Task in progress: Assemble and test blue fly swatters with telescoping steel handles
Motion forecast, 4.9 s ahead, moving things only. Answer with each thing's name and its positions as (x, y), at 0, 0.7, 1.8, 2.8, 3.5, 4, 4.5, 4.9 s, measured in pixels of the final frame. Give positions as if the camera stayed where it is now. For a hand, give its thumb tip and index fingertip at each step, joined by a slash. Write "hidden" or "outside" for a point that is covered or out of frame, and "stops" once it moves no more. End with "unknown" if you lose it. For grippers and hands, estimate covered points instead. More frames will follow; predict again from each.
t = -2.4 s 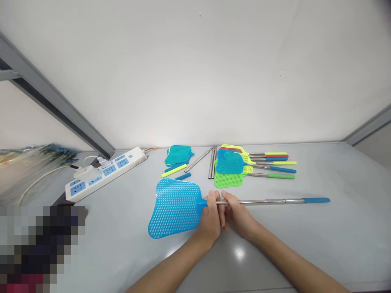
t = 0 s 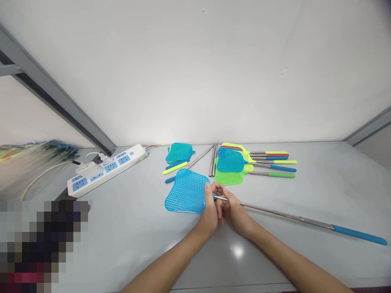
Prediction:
blue fly swatter with telescoping steel handle: (253, 207) (250, 201) (253, 204) (253, 203) (230, 184) stops
left hand: (210, 183)/(225, 194) (214, 185)/(225, 196) (214, 182)/(223, 202) (213, 182)/(223, 201) (189, 175)/(200, 183) (188, 176)/(198, 184) (192, 176)/(203, 187) (195, 178)/(207, 188)
right hand: (223, 187)/(215, 208) (221, 188)/(223, 213) (221, 187)/(221, 209) (221, 187)/(221, 210) (235, 177)/(243, 194) (244, 175)/(248, 194) (244, 176)/(247, 192) (242, 178)/(242, 194)

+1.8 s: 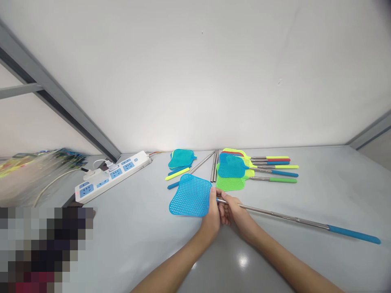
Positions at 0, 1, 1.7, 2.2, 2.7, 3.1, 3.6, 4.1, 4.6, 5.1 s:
blue fly swatter with telescoping steel handle: (254, 209) (254, 209) (231, 189) (234, 189) (233, 190) (232, 191) (234, 198) (236, 202) (232, 194) (240, 193)
left hand: (215, 187)/(224, 208) (215, 188)/(224, 207) (191, 181)/(201, 189) (190, 182)/(199, 190) (194, 182)/(204, 192) (196, 184)/(209, 193) (204, 190)/(216, 209) (206, 193)/(215, 213) (200, 188)/(205, 204) (217, 185)/(221, 207)
right hand: (222, 192)/(222, 215) (222, 193)/(223, 216) (236, 183)/(244, 199) (245, 180)/(249, 199) (245, 181)/(249, 198) (243, 183)/(244, 200) (249, 188)/(248, 205) (249, 192)/(246, 212) (253, 183)/(253, 200) (266, 183)/(267, 198)

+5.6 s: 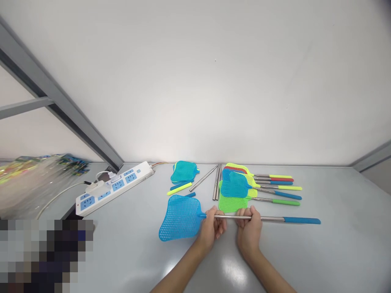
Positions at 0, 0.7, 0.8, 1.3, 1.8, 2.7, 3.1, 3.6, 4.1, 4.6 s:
blue fly swatter with telescoping steel handle: (237, 217) (233, 215) (233, 215) (231, 214) (233, 214) (234, 215) (234, 223) (234, 225) (232, 222) (233, 217)
left hand: (218, 206)/(225, 229) (222, 206)/(228, 227) (222, 205)/(228, 227) (219, 204)/(228, 226) (213, 201)/(224, 221) (221, 207)/(230, 227) (226, 215)/(232, 245) (226, 217)/(231, 246) (227, 213)/(232, 236) (200, 204)/(213, 221)
right hand: (251, 207)/(252, 224) (244, 205)/(244, 224) (244, 205)/(244, 224) (243, 204)/(244, 223) (245, 204)/(245, 223) (250, 203)/(250, 221) (250, 208)/(251, 227) (244, 211)/(244, 230) (244, 209)/(240, 226) (242, 207)/(241, 226)

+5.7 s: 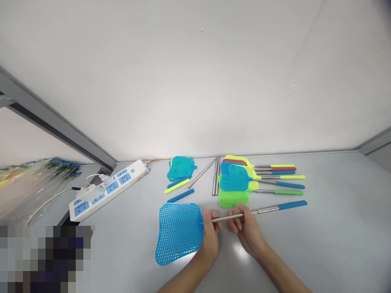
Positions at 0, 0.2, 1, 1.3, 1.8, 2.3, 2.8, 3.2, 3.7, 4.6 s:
right hand: (239, 204)/(243, 227) (237, 206)/(241, 231) (236, 203)/(234, 229) (235, 202)/(235, 226) (233, 203)/(233, 225) (236, 201)/(238, 221) (236, 200)/(238, 220) (237, 201)/(238, 220) (236, 201)/(238, 220) (230, 207)/(231, 233)

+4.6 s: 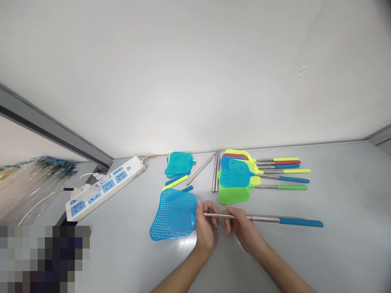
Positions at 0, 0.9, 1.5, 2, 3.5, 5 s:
left hand: (200, 200)/(215, 219) (210, 203)/(222, 224) (210, 202)/(222, 222) (213, 201)/(223, 221) (196, 201)/(210, 215) (200, 205)/(218, 218)
right hand: (229, 205)/(230, 232) (232, 205)/(233, 232) (231, 204)/(231, 230) (232, 203)/(232, 226) (235, 202)/(240, 225) (236, 203)/(243, 227)

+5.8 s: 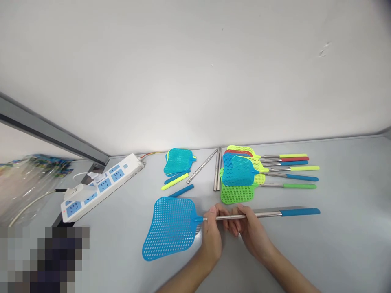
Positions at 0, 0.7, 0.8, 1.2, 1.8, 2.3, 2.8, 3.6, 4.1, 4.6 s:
blue fly swatter with telescoping steel handle: (232, 217) (232, 216) (232, 216) (231, 215) (231, 215) (231, 214) (229, 215) (234, 216) (237, 220) (237, 224)
left hand: (215, 205)/(228, 223) (218, 204)/(231, 220) (218, 204)/(231, 219) (217, 204)/(232, 219) (218, 204)/(232, 219) (219, 204)/(234, 218) (216, 203)/(231, 217) (203, 201)/(219, 215) (206, 204)/(227, 221) (211, 206)/(230, 221)
right hand: (239, 203)/(242, 228) (240, 201)/(243, 226) (240, 202)/(243, 226) (240, 201)/(244, 225) (240, 201)/(244, 224) (242, 201)/(246, 224) (241, 201)/(243, 224) (241, 205)/(250, 229) (241, 208)/(247, 235) (238, 211)/(237, 240)

